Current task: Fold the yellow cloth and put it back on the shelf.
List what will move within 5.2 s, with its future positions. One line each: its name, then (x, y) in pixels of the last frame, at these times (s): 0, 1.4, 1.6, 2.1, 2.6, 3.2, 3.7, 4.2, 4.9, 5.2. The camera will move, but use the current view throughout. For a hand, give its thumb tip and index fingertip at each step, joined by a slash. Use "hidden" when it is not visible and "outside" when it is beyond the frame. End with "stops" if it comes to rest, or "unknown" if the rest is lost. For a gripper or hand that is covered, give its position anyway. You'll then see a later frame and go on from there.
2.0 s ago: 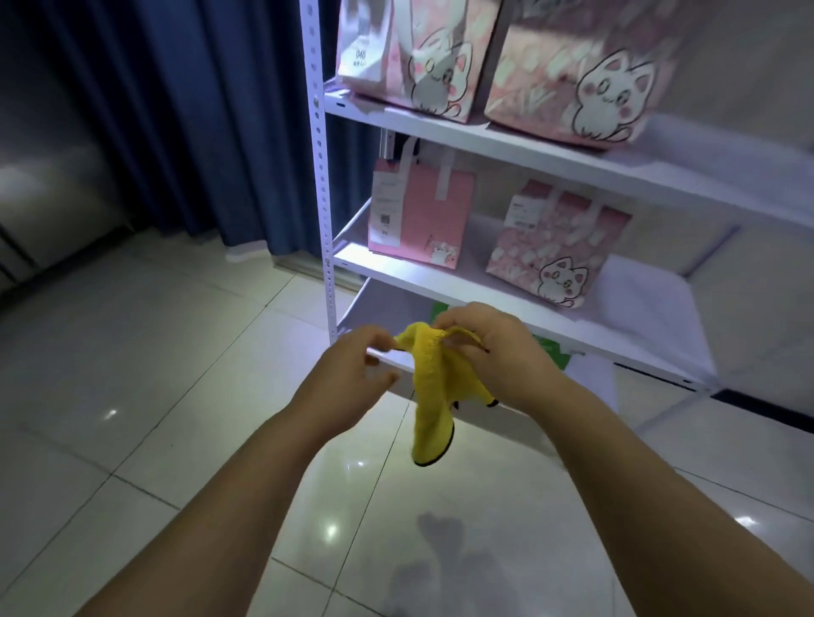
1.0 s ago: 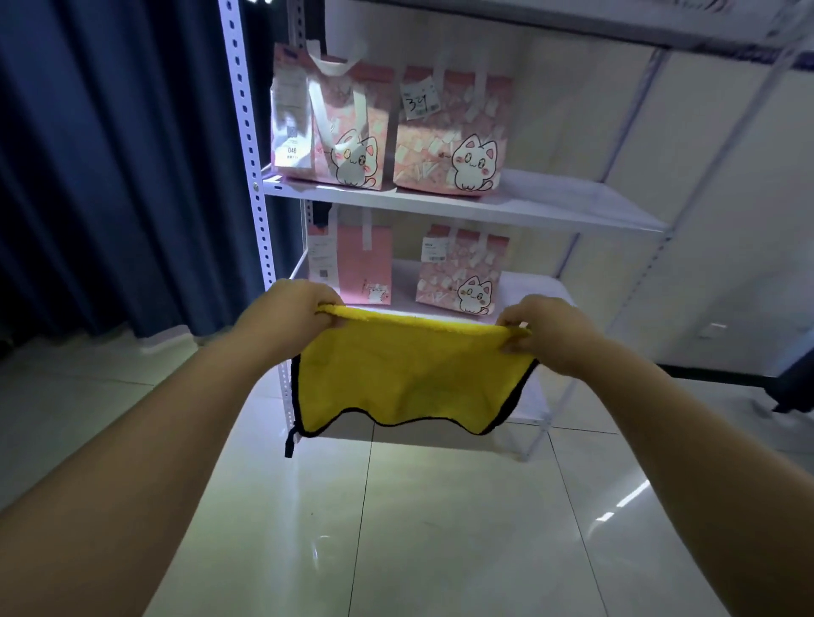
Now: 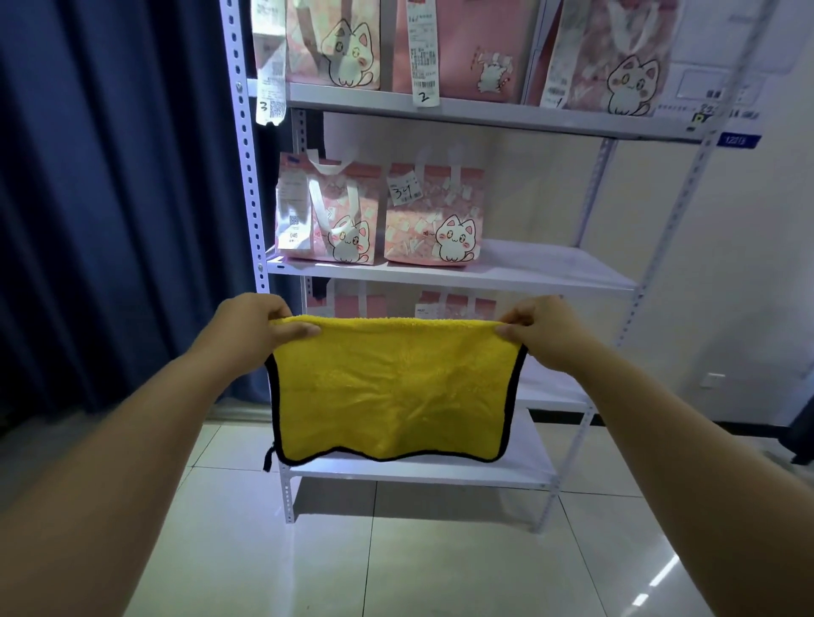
yellow cloth with black trim: (397, 388) (420, 429) (428, 420) (506, 394) (611, 322) (643, 279) (605, 188) (583, 232) (576, 244) (578, 246)
left hand: (319, 324)/(287, 335) (378, 388)/(368, 360) (375, 391)/(369, 368) (426, 367)/(414, 362) (525, 294)/(523, 293) (571, 273)/(567, 275) (559, 191)/(558, 191) (547, 250)/(545, 250) (547, 255)/(541, 252) (552, 271)/(550, 259)
right hand: (495, 329)/(494, 331) (436, 345)/(419, 330) (450, 344)/(432, 332) (520, 337)/(509, 322) (618, 301)/(602, 296) (646, 282)/(641, 278) (627, 201)/(622, 195) (598, 257)/(595, 252) (574, 263)/(568, 255) (572, 270)/(568, 265)

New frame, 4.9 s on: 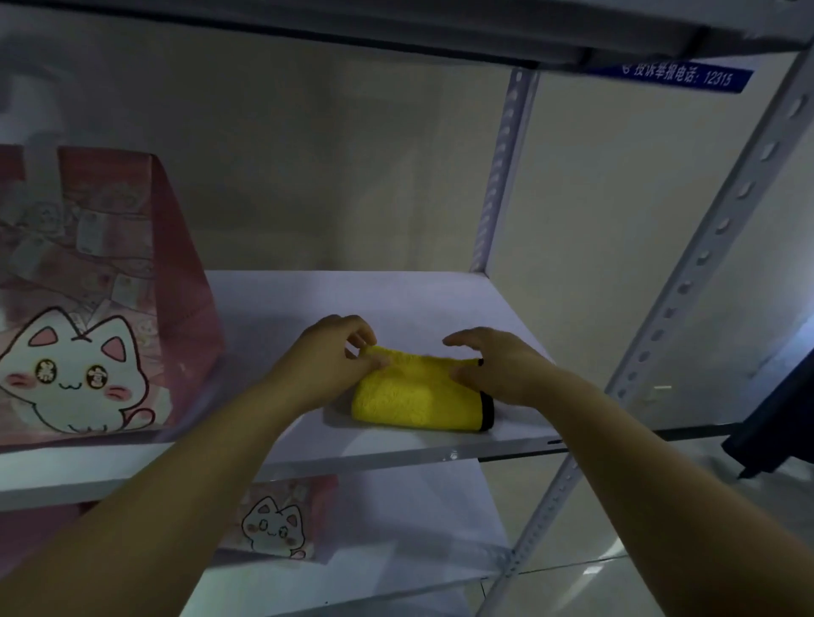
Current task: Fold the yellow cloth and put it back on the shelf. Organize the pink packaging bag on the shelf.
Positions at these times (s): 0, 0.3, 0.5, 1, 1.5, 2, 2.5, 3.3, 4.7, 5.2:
yellow cloth with black trim: (420, 392) (427, 393) (455, 377) (505, 374) (530, 389) stops
small pink patterned cat bag, receipt 1: outside outside outside outside outside outside outside outside (397, 310) (359, 311)
left hand: (387, 359)/(375, 348) (393, 410)/(396, 366) (409, 364)/(401, 334) (494, 393)/(494, 370) (471, 300)/(463, 278) outside unknown
right hand: (452, 367)/(443, 336) (447, 384)/(444, 361) (486, 379)/(493, 346) (544, 399)/(542, 380) (500, 272)/(507, 261) outside outside outside (585, 579)/(715, 534) (434, 415)/(472, 398)

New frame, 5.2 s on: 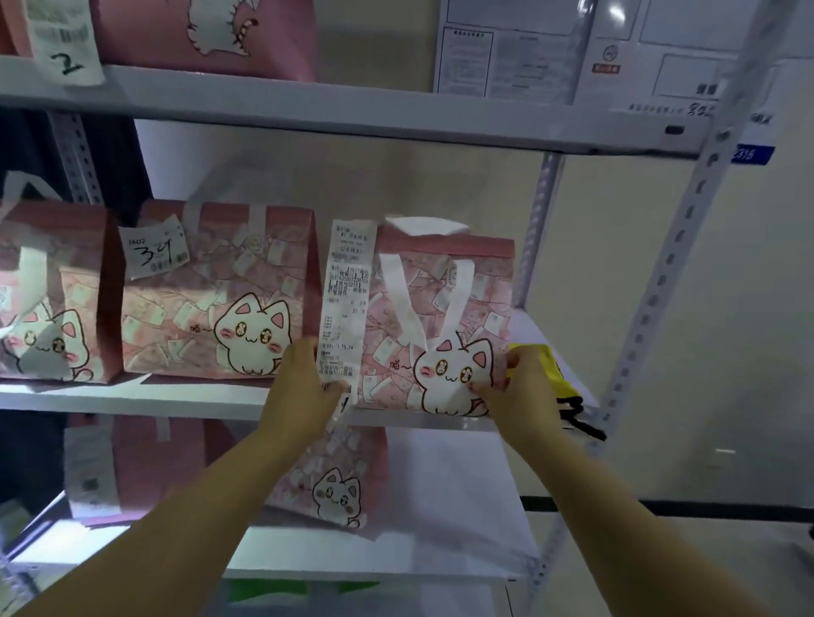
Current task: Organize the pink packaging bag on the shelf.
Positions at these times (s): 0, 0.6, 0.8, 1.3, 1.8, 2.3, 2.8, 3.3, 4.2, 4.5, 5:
left hand: (344, 381)/(326, 344) (348, 345)/(328, 308) (345, 299)/(321, 266) (175, 193)/(137, 159) outside outside outside outside unknown
right hand: (471, 384)/(498, 369) (495, 345)/(512, 317) (496, 306)/(508, 276) (320, 189)/(328, 170) outside outside outside outside outside outside (583, 12)/outside

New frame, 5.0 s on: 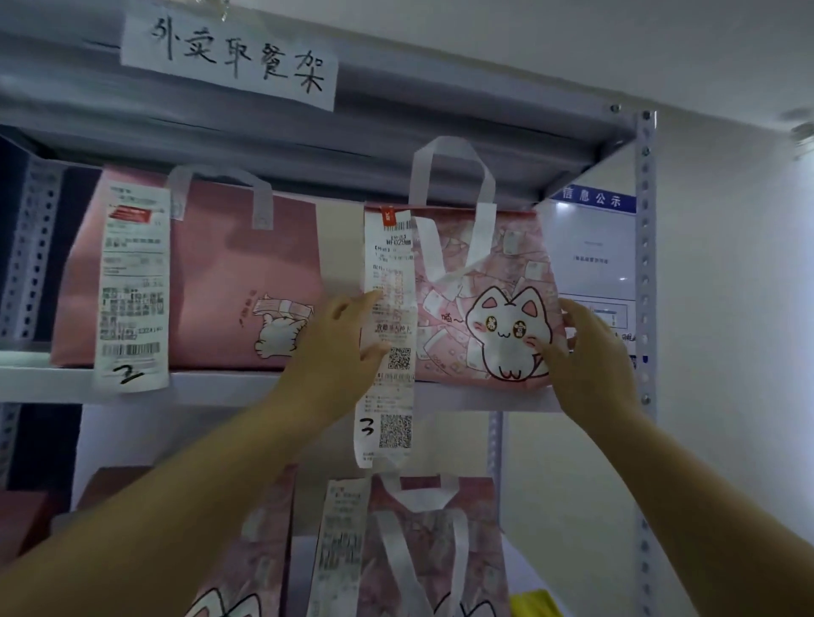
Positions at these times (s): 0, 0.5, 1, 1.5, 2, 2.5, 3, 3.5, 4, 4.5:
small pink patterned cat bag, receipt 1: (413, 553) (413, 553) (413, 553) (413, 553) (413, 553) (413, 553) (413, 553) (413, 553) (416, 576) outside
pink patterned cat bag, receipt 3: (464, 295) (468, 297) (483, 300) stops
plain pink bag, receipt 2: (197, 274) (197, 274) (197, 274) (197, 274) (224, 277) (302, 286) stops
left hand: (388, 336)/(377, 281) (403, 346)/(392, 296) (307, 362)/(305, 329) (82, 365)/(49, 302) (94, 344)/(97, 316) (93, 339)/(79, 300) (274, 589)/(269, 565) outside outside/(328, 612) outside
right hand: (536, 335)/(553, 301) (553, 347)/(556, 317) (478, 324)/(483, 309) (283, 361)/(307, 322) (282, 352)/(310, 325) (303, 335)/(334, 304) (416, 581)/(417, 569) outside outside outside

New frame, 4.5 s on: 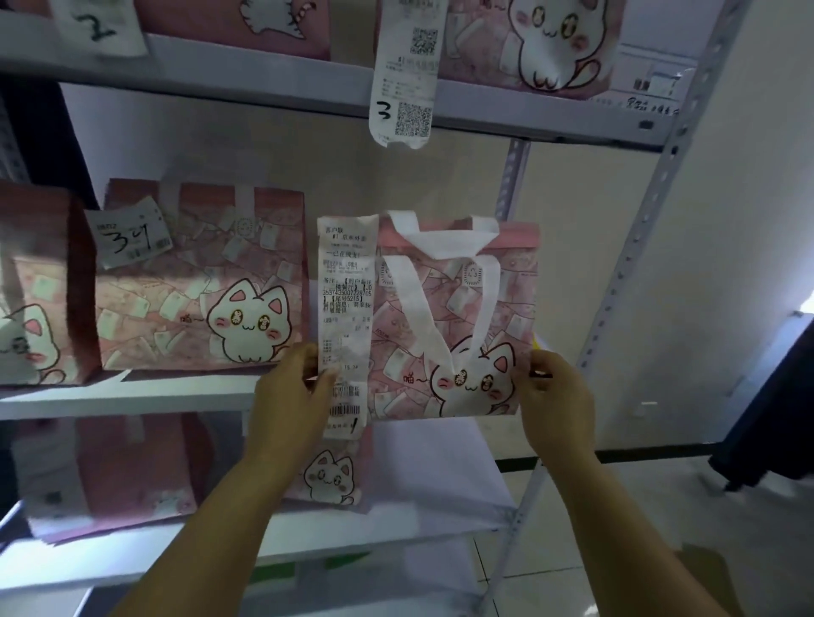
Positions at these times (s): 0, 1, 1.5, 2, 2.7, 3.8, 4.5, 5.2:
small pink patterned cat bag, receipt 1: (430, 321) outside outside outside outside stops
pink patterned cat bag, label 39: (201, 277) (201, 277) (201, 277) (201, 277) (201, 277) (201, 277) (201, 277) (233, 281)
right hand: (519, 359)/(512, 359) outside outside outside outside outside (241, 339)/(242, 332) (314, 325)/(306, 318)

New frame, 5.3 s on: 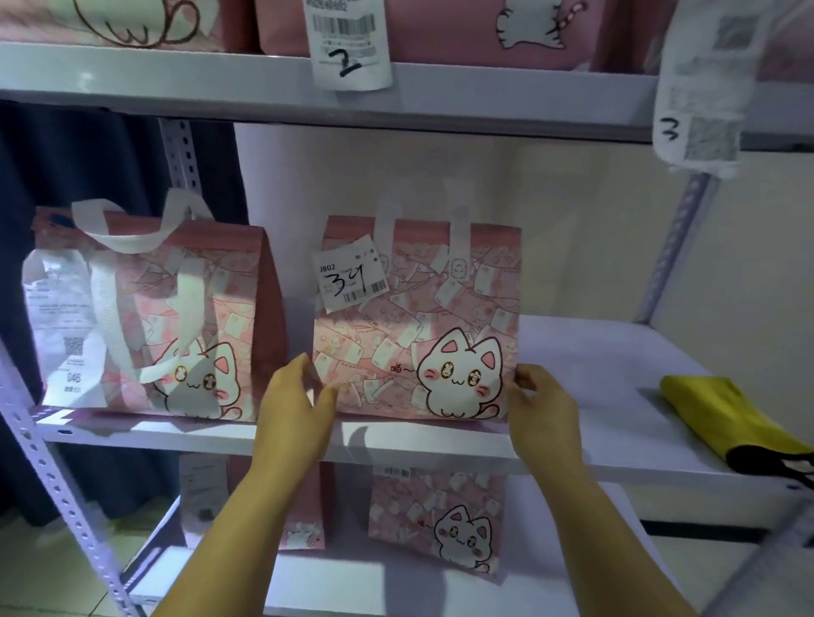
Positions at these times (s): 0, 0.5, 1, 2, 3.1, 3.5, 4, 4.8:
pink patterned cat bag, label 39: (417, 321) (561, 331) stops
pink patterned cat bag, receipt 046: (150, 318) (150, 318) (150, 318) (150, 318) (254, 310) (357, 316) stops
left hand: (335, 380)/(321, 370) (485, 392)/(484, 363) (481, 392)/(468, 362) (45, 380)/(3, 340) (173, 370)/(160, 333) (268, 376)/(260, 336) (284, 362)/(284, 333) (529, 395)/(492, 348)
right hand: (514, 375)/(505, 369) (656, 402)/(647, 395) (661, 400)/(671, 384) (228, 389)/(268, 343) (315, 384)/(341, 347) (416, 387)/(449, 361) (457, 386)/(459, 375) (671, 401)/(684, 383)

